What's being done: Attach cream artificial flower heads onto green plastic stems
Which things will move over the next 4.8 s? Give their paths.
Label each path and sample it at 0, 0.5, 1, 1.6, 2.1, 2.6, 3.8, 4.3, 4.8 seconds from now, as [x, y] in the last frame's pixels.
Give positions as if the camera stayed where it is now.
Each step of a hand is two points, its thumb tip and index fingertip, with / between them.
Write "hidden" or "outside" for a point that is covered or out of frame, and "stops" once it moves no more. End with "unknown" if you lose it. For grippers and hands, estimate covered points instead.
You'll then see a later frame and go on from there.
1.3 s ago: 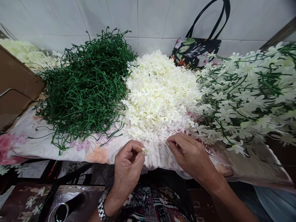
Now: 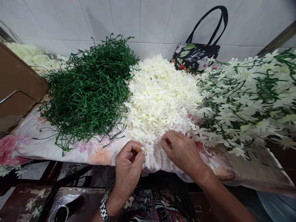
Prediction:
cream flower head: [148, 150] [149, 147] [153, 151] [155, 157] [159, 165] [172, 153] [165, 154] stops
green plastic stem: hidden hidden hidden hidden hidden hidden [117, 136] [125, 133] [131, 145]
left hand: [143, 153]/[142, 155] [144, 150]/[145, 151] [147, 152]/[152, 156] [150, 157]/[153, 157] [154, 164]/[158, 171] [130, 140]/[137, 140] [113, 141]/[115, 141] [117, 143]/[118, 133] [117, 149]/[126, 149]
right hand: [167, 139]/[166, 144] [167, 150]/[166, 156] [160, 150]/[157, 139] [161, 156]/[155, 159] [159, 171]/[155, 161] [174, 155]/[173, 157] [169, 158]/[167, 157] stops

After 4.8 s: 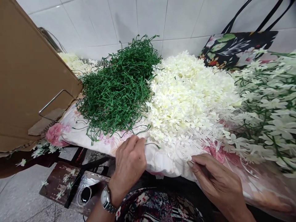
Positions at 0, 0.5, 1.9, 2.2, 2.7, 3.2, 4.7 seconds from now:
cream flower head: [189, 159] [189, 159] [179, 166] [177, 163] [173, 162] [174, 165] [175, 161]
green plastic stem: [150, 144] hidden [173, 168] [172, 165] [169, 163] [167, 164] hidden
left hand: [137, 146]/[145, 147] [148, 145]/[155, 151] [175, 167]/[175, 173] [174, 166]/[176, 173] [173, 164]/[172, 169] [172, 163]/[170, 168] [171, 160]/[173, 167]
right hand: [192, 163]/[189, 163] [193, 162]/[191, 163] [188, 169]/[182, 175] [185, 166]/[180, 172] [181, 166]/[175, 167] [186, 169]/[180, 166] [182, 162]/[177, 167]

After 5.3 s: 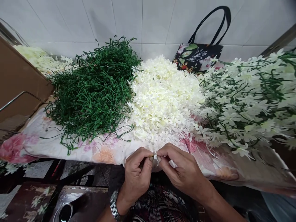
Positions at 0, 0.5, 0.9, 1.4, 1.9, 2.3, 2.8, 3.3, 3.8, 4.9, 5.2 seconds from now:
cream flower head: [156, 157] [152, 155] [131, 145] [136, 167] [154, 168] [143, 155] [141, 155] [142, 145] [138, 144] [143, 150] [141, 155]
green plastic stem: hidden hidden [138, 166] [150, 168] [160, 175] [150, 155] [149, 155] [149, 145] [145, 143] [150, 148] [150, 153]
cream flower head: hidden hidden hidden hidden hidden hidden hidden hidden [156, 136] [154, 146] [156, 157]
left hand: [150, 157]/[154, 163] [148, 155]/[152, 160] [136, 145]/[131, 147] [147, 165]/[149, 167] [164, 171]/[163, 182] [153, 159]/[151, 162] [152, 157]/[149, 158] [150, 147]/[149, 144] [146, 146]/[144, 144] [151, 150]/[152, 152] [153, 156]/[156, 159]
right hand: [162, 156]/[158, 161] [158, 153]/[155, 158] [162, 176]/[156, 162] [163, 172]/[158, 176] [168, 173]/[163, 177] [172, 145]/[170, 150] [171, 147]/[171, 154] [174, 146]/[170, 151] [163, 136]/[159, 143] [161, 146]/[157, 150] [162, 154]/[159, 158]

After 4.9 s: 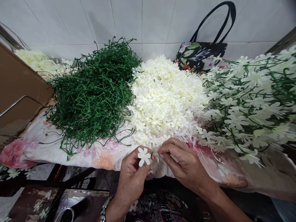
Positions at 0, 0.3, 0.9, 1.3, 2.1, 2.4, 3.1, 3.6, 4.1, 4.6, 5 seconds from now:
cream flower head: [144, 156] [142, 163] [145, 163] [144, 163] [140, 173] [139, 167] [150, 175] [153, 173] [154, 168] [152, 165] [149, 167]
green plastic stem: [151, 154] [152, 161] [155, 160] [159, 160] [154, 169] [150, 163] [142, 174] [147, 172] [148, 168] [146, 163] [157, 168]
cream flower head: [156, 152] [158, 164] [162, 167] [163, 168] [158, 171] [161, 167] [161, 173] [161, 172] [160, 168] [158, 164] [161, 166]
left hand: [153, 157]/[154, 158] [155, 164]/[157, 167] [159, 166]/[160, 167] [160, 168]/[156, 168] [155, 171]/[156, 167] [153, 168]/[154, 168] [150, 172]/[159, 176] [147, 170]/[156, 179] [150, 165]/[154, 173] [150, 163]/[149, 174] [160, 170]/[157, 177]
right hand: [163, 152]/[159, 157] [164, 161]/[161, 165] [165, 164]/[163, 171] [167, 165]/[165, 171] [162, 168]/[159, 173] [161, 164]/[162, 170] [169, 170]/[164, 177] [167, 169]/[162, 176] [164, 162]/[160, 168] [162, 161]/[158, 166] [166, 164]/[163, 170]

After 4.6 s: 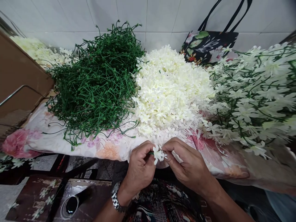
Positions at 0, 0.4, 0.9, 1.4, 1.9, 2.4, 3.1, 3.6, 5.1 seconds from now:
cream flower head: [158, 155] [155, 157] [156, 159] [155, 153] [153, 150] [157, 152] [148, 165] [166, 194] [154, 189]
green plastic stem: [151, 153] [163, 158] [149, 157] [149, 153] [147, 150] [151, 153] [161, 155] [147, 164] [160, 150]
cream flower head: [164, 154] [168, 156] [166, 158] hidden hidden hidden [168, 152] [171, 148] [164, 151]
left hand: [155, 153]/[155, 163] [167, 160]/[163, 167] [164, 159]/[155, 165] [155, 154]/[152, 161] [152, 153]/[152, 159] [152, 155]/[152, 163] [158, 162]/[159, 151] [156, 166]/[162, 151] [156, 153]/[163, 156]
right hand: [168, 151]/[163, 156] [172, 154]/[169, 159] [171, 160]/[166, 164] [167, 154]/[163, 159] [164, 153]/[160, 157] [165, 152]/[163, 161] [171, 151]/[168, 156] [175, 147]/[170, 151] [171, 150]/[166, 153]

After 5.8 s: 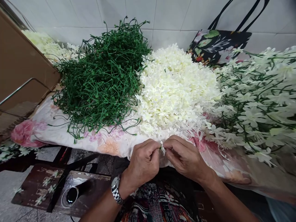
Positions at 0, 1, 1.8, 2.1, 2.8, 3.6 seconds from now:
green plastic stem: [160, 148] [157, 149] [157, 147] [153, 148] [156, 149] hidden
left hand: [154, 148]/[162, 154] [152, 149]/[158, 153] [152, 146]/[157, 156] [154, 148]/[156, 152] [154, 153]/[156, 157] [151, 150]/[158, 155]
right hand: [168, 148]/[163, 152] [170, 150]/[166, 152] [165, 145]/[161, 150] [172, 147]/[167, 146] [165, 149]/[161, 156] [169, 147]/[167, 154]

